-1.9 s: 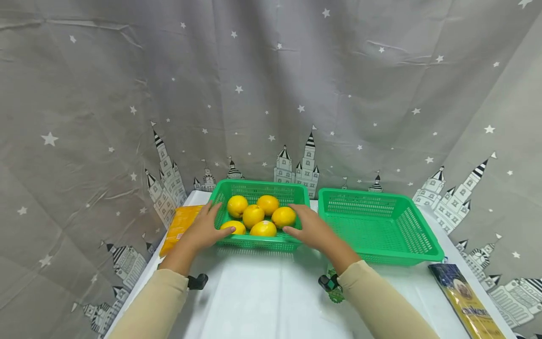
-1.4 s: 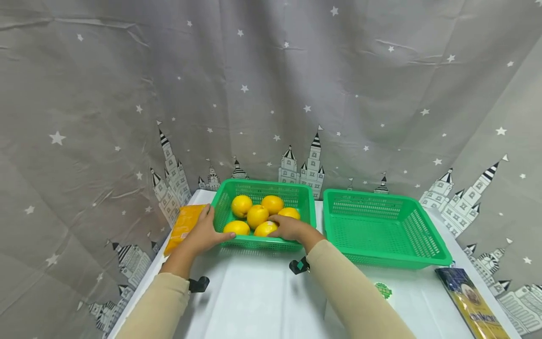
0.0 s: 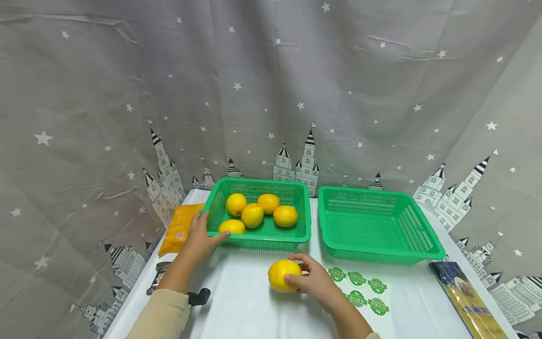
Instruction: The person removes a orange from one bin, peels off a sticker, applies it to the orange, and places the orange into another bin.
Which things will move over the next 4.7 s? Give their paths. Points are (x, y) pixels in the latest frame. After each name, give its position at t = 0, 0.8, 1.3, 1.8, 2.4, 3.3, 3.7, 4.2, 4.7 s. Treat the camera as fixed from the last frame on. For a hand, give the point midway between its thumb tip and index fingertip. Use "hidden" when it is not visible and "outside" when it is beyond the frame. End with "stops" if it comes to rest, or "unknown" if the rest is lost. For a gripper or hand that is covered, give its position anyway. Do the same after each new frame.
round green sticker: (336, 293) (336, 293) (336, 293) (336, 293) (336, 293) (336, 293) (336, 293) (336, 292) (338, 273)
left hand: (208, 219) (285, 280) stops
right hand: (275, 267) (285, 270) (358, 293) (360, 303) (361, 306) (332, 292) (325, 298) (329, 295) (335, 275)

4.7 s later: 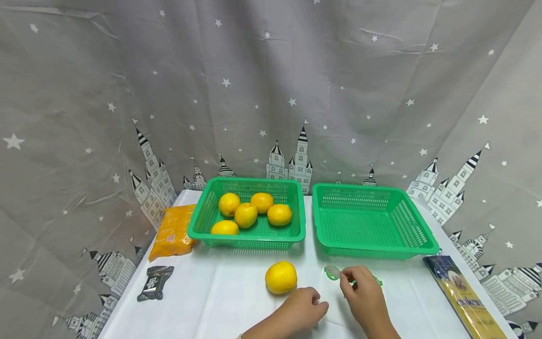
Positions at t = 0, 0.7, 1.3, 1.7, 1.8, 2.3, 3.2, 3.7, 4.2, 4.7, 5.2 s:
round green sticker: (333, 272) (303, 269) (294, 273) (283, 278) stops
left hand: (314, 299) (286, 274) (272, 274) (271, 272) (271, 272) (272, 270) (272, 262) (277, 270) (277, 269) (274, 262) (273, 261)
right hand: (330, 274) (302, 265) (289, 270) (277, 275) (277, 275) (278, 275) (280, 266) (272, 266) (273, 265) (273, 272) (272, 272)

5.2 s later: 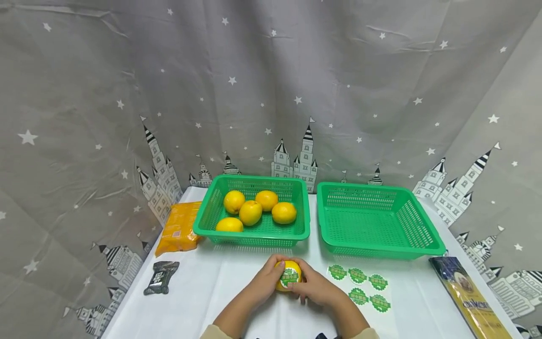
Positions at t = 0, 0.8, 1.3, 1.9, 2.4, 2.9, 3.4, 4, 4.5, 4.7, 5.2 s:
orange: (288, 275) (287, 276) (287, 276) (287, 276) (310, 267) (354, 224) (342, 233) stops
round green sticker: (290, 278) (290, 279) (290, 278) (290, 277) (313, 265) (355, 222) (347, 233) stops
left hand: (277, 259) (281, 275) (280, 276) (280, 275) (304, 263) (345, 222) (333, 233) (328, 227) (234, 205) (212, 211) (206, 216)
right hand: (276, 270) (285, 261) (392, 222) (407, 232) stops

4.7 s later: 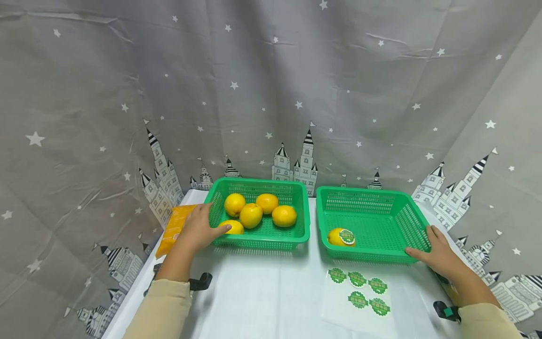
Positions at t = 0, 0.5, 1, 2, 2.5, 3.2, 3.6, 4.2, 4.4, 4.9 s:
orange: (284, 216) (284, 216) (284, 216) (279, 219) (272, 210) (281, 291) (282, 289) (283, 289) (283, 289) (282, 296)
left hand: (213, 213) (207, 218) (207, 218) (207, 218) (206, 218) (207, 218) (224, 233) (275, 284) (276, 285) (328, 310)
right hand: (406, 235) (406, 235) (341, 217) (271, 217) (264, 213) (275, 286) (275, 284) (282, 282) (309, 282) (344, 287)

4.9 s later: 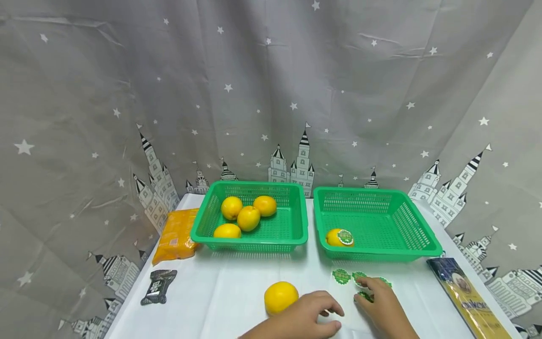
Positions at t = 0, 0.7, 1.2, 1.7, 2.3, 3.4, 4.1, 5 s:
round green sticker: (360, 278) (360, 278) (360, 278) (365, 276) (355, 275) (292, 283) (283, 298) (282, 295)
left hand: (328, 313) (339, 330) (339, 330) (339, 331) (335, 321) (275, 285) (262, 300) (273, 280)
right hand: (344, 288) (347, 298) (349, 281) (353, 277) (339, 273) (288, 279) (278, 293) (279, 287)

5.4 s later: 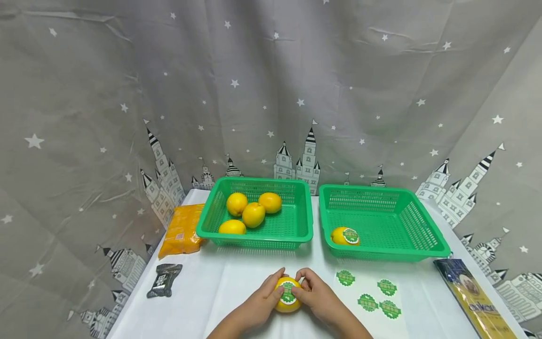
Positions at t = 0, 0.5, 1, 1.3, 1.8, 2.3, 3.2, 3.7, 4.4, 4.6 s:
orange: (287, 295) (287, 295) (288, 294) (285, 295) (286, 295) (286, 295) (287, 297) (288, 298) (330, 237) (341, 207)
round green sticker: (288, 293) (287, 293) (288, 293) (286, 296) (287, 294) (287, 294) (287, 296) (288, 297) (329, 232) (339, 203)
left hand: (274, 275) (281, 288) (278, 278) (278, 276) (279, 277) (281, 278) (283, 290) (283, 297) (323, 238) (333, 208)
right hand: (283, 284) (280, 281) (284, 277) (281, 284) (281, 290) (281, 293) (409, 227) (413, 234) stops

